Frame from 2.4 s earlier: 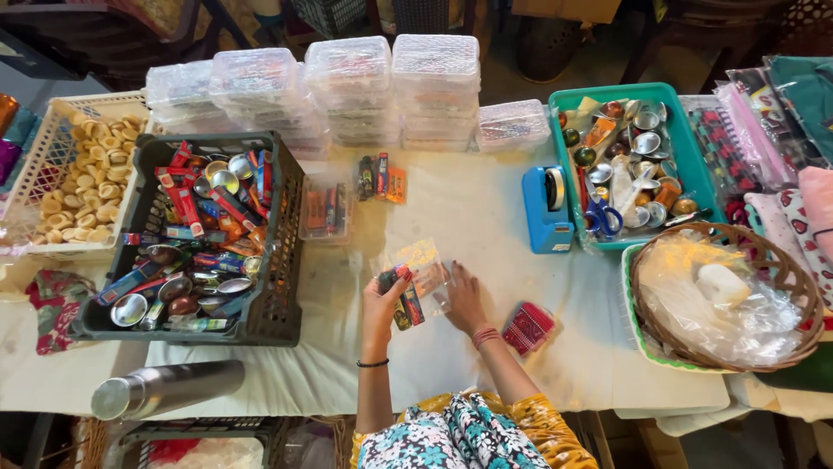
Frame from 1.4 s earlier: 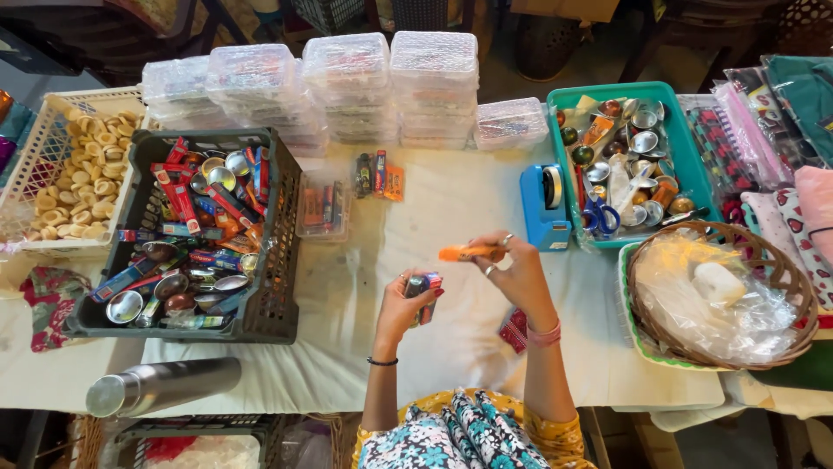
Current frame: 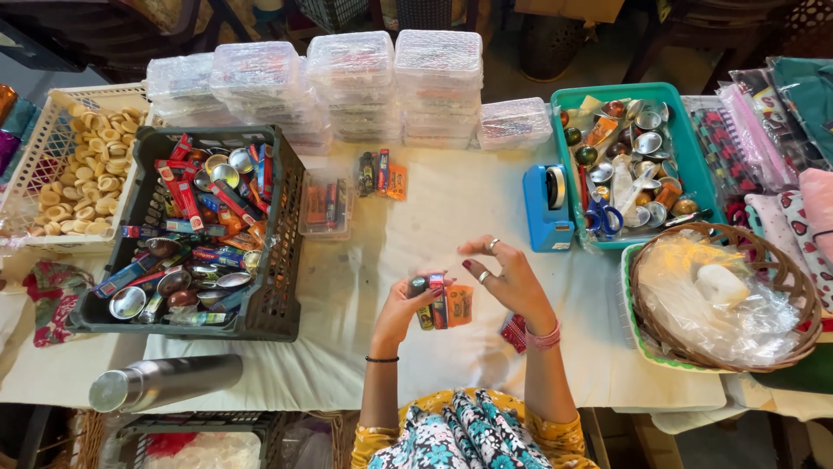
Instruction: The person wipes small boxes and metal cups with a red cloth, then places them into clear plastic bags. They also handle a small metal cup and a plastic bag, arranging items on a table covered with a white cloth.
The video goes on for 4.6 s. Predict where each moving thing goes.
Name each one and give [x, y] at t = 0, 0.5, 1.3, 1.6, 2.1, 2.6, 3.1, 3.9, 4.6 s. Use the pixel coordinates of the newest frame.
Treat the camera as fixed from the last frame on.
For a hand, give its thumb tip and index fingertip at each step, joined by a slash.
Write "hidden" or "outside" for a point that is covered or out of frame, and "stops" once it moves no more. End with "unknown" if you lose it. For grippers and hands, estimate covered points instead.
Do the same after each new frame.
clear plastic bag of colourful small packets: [440, 301] [434, 288] [431, 266] [431, 270] [442, 291] [443, 291] [446, 289] [452, 282] [446, 294]
left hand: [437, 290]/[444, 273] [415, 273]/[423, 255] [425, 283]/[427, 270] [424, 291]/[422, 275] [431, 307]/[414, 289] [437, 321]/[427, 294] [441, 327]/[420, 298] [431, 334]/[422, 277] [432, 327]/[412, 263]
right hand: [466, 265]/[465, 251] [469, 281]/[464, 278] [469, 274]/[471, 270] [468, 278]/[467, 273] [475, 307]/[472, 308] [479, 303]/[472, 303] [481, 300]/[476, 299] [378, 394]/[355, 336] unknown

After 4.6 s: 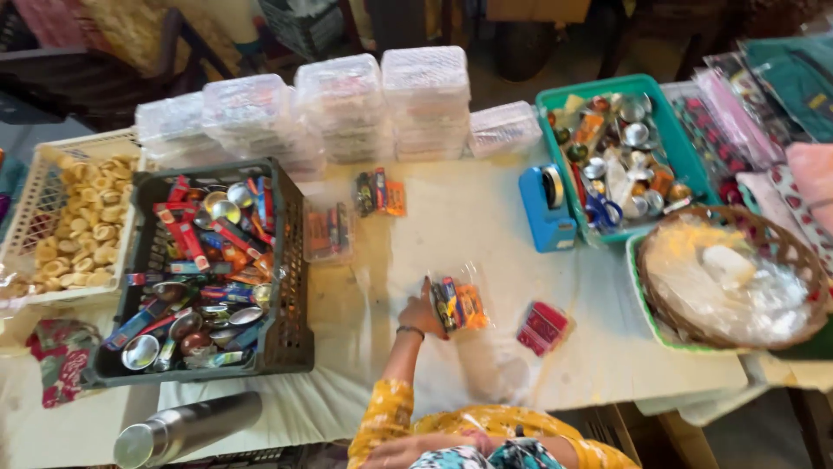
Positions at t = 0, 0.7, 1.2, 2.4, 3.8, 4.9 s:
clear plastic bag of colourful small packets: [458, 302] [462, 304] [456, 278] [383, 182] stops
left hand: [447, 338]/[421, 275] [450, 312]/[439, 309] [456, 291]/[455, 282] [384, 186]/[362, 178] [395, 403]/[362, 386] [251, 286]/[245, 273]

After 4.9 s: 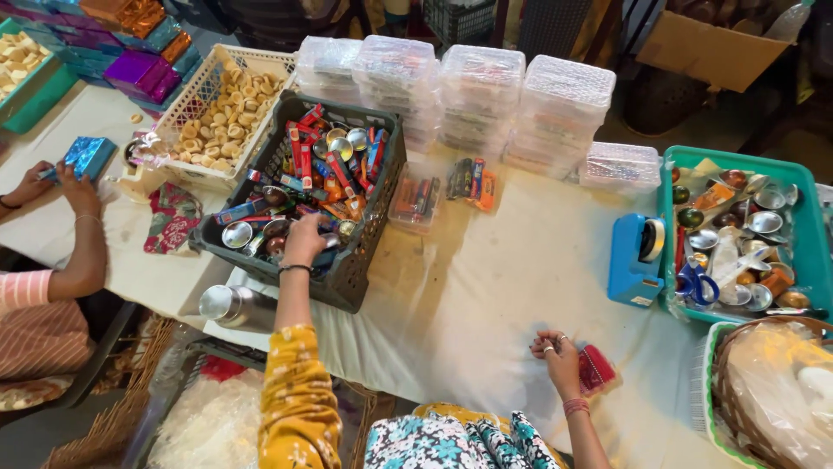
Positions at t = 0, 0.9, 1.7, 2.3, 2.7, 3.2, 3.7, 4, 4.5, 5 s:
small red cloth: [595, 367] [595, 367] [595, 367] [595, 367] [595, 367] [595, 367] [568, 369] [568, 364] [555, 345] [524, 303]
black and green small packet: hidden hidden hidden hidden hidden [474, 311] [478, 309] [478, 309] [474, 285] [510, 306]
slim red and blue box: hidden hidden hidden hidden [301, 161] [448, 282] [460, 287] [463, 285] stops
left hand: [322, 230]/[321, 217] [328, 191]/[319, 195] [292, 168]/[277, 167] [305, 189]/[300, 191] [319, 175]/[306, 182] [455, 286]/[457, 290] [453, 294]/[429, 275] [474, 300]/[449, 275] [488, 317]/[486, 295] [495, 309]/[508, 301]
right hand: [545, 339]/[540, 333] [541, 337]/[536, 332] [542, 335]/[539, 330] [539, 335]/[535, 329] [538, 335]/[534, 330] [538, 340]/[534, 334] [572, 358]/[579, 343] [578, 370]/[586, 343] [564, 353]/[561, 336] [525, 308]/[519, 282]

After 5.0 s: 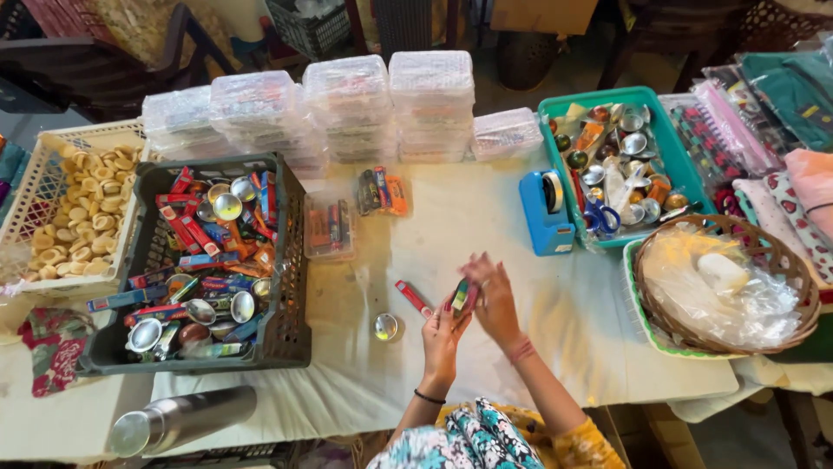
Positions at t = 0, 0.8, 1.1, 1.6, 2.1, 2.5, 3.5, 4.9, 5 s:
small red cloth: [469, 293] [510, 283] [466, 294] [458, 294] [461, 287] [454, 284] [492, 277] stops
black and green small packet: [459, 298] [492, 316] [461, 275] [465, 276] [467, 269] [450, 266] [472, 306] [480, 314] [475, 308]
left hand: [447, 307]/[456, 294] [475, 326]/[485, 331] [464, 307]/[468, 318] [452, 310]/[459, 315] [449, 307]/[461, 329] [438, 304]/[454, 325] [444, 310]/[452, 335] [475, 336]/[475, 349] [462, 321]/[474, 344]
right hand: [472, 297]/[458, 275] [511, 277]/[503, 278] [478, 295]/[468, 291] [469, 297]/[457, 289] [462, 292]/[454, 287] [461, 291]/[450, 292] [503, 284]/[486, 285] [501, 278]/[483, 271] [496, 281]/[477, 277]

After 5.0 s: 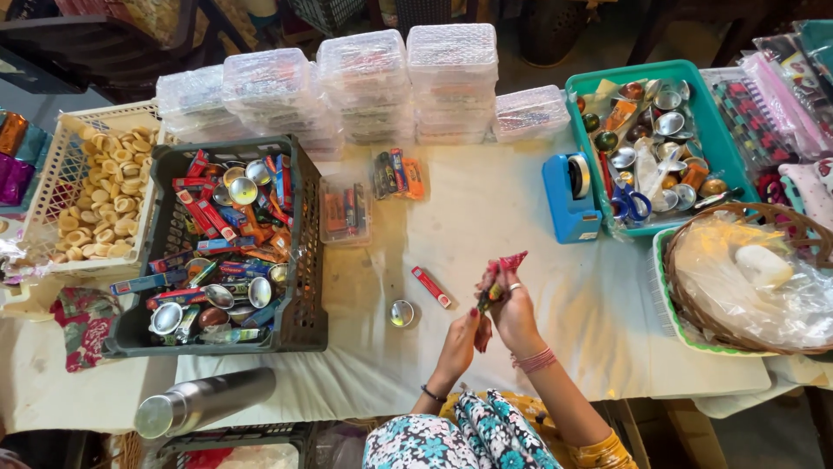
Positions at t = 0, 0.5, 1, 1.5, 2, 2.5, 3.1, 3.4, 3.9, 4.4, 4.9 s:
small red cloth: [506, 267] [494, 275] [470, 291] [485, 274] [478, 287] [493, 277] [469, 290] [456, 307] [494, 281] [478, 260] [463, 283]
black and green small packet: [488, 298] [484, 305] [444, 279] [472, 272] [480, 268] [486, 309] [463, 270] [437, 296] [488, 307] [458, 290] [477, 277]
left hand: [475, 312]/[486, 335] [468, 304]/[476, 336] [422, 278]/[421, 258] [481, 304]/[481, 304] [481, 311]/[469, 311] [486, 328]/[473, 324] [470, 312]/[475, 329] [434, 295]/[429, 277] [472, 321]/[479, 331] [447, 298]/[460, 314] [470, 310]/[477, 312]
right hand: [510, 270]/[491, 266] [507, 275]/[486, 277] [480, 295]/[471, 295] [495, 283]/[484, 286] [484, 284]/[479, 272] [497, 278]/[487, 273] [479, 290]/[468, 289] [466, 301]/[454, 295] [512, 274]/[497, 275] [482, 294]/[478, 270] [495, 287]/[487, 283]

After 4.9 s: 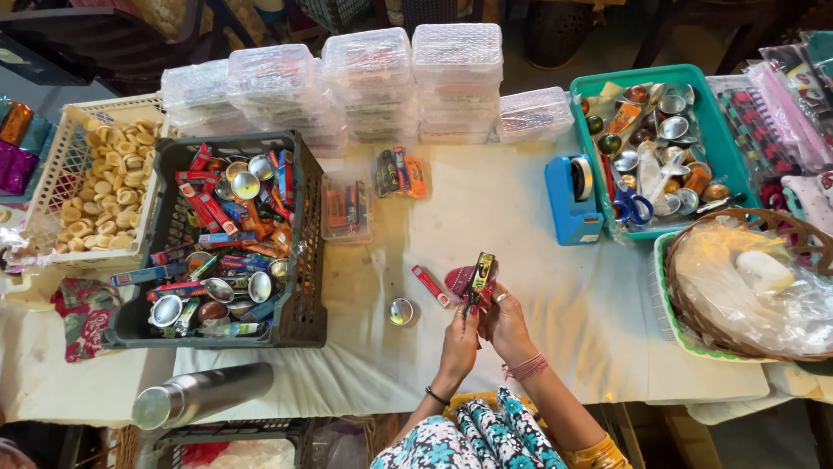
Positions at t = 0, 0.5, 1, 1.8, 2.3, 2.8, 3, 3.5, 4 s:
small red cloth: [466, 283] [461, 287] [473, 283] [464, 301] [466, 302] [493, 274] [480, 288] [474, 292] [505, 284]
black and green small packet: [480, 278] [470, 262] [479, 263] [457, 277] [441, 295] [486, 308] [478, 267] [479, 269] [491, 313]
left hand: [473, 310]/[480, 313] [467, 310]/[471, 314] [477, 310]/[464, 309] [446, 298]/[445, 294] [423, 284]/[427, 279] [484, 320]/[490, 319] [479, 305]/[476, 299] [482, 316]/[471, 307] [477, 321]/[486, 332]
right hand: [499, 288]/[490, 284] [487, 286]/[490, 281] [487, 285]/[481, 273] [471, 304]/[468, 281] [475, 302]/[466, 295] [500, 284]/[501, 278] [492, 291]/[489, 290] [486, 283]/[480, 275] [520, 268]/[497, 268]

